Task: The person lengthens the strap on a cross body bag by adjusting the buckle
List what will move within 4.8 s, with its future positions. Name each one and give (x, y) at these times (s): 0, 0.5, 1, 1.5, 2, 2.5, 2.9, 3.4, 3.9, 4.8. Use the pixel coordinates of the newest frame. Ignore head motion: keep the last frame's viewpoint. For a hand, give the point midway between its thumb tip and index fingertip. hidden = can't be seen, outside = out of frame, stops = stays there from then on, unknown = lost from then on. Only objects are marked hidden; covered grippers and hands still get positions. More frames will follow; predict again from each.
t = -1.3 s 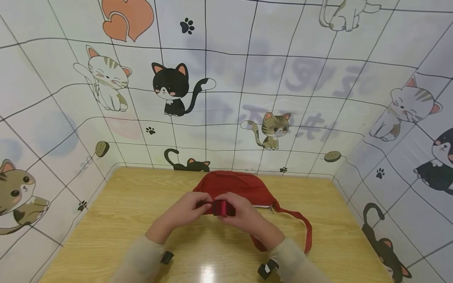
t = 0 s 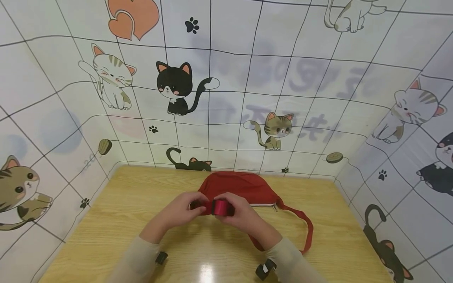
right hand: (218, 210) (218, 210) (217, 210) (220, 210) (225, 206) (218, 209) (224, 202) (219, 207) (229, 201) (246, 235)

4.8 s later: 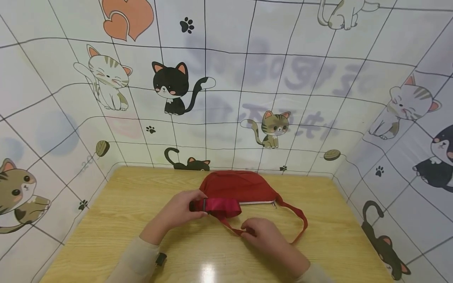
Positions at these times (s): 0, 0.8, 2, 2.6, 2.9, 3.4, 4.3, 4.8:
right hand: (244, 233) (272, 220) (259, 214) (227, 210) (223, 211) (225, 208) (235, 212) (220, 209)

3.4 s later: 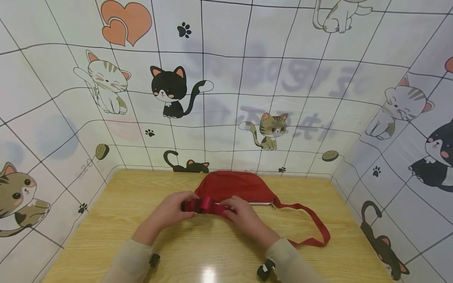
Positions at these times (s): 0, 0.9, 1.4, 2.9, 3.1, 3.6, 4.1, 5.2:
left hand: (201, 209) (201, 209) (201, 209) (203, 209) (202, 209) (206, 211) (206, 210) (191, 206)
right hand: (224, 209) (234, 214) (219, 210) (214, 207) (216, 206) (217, 211) (207, 209) (220, 208)

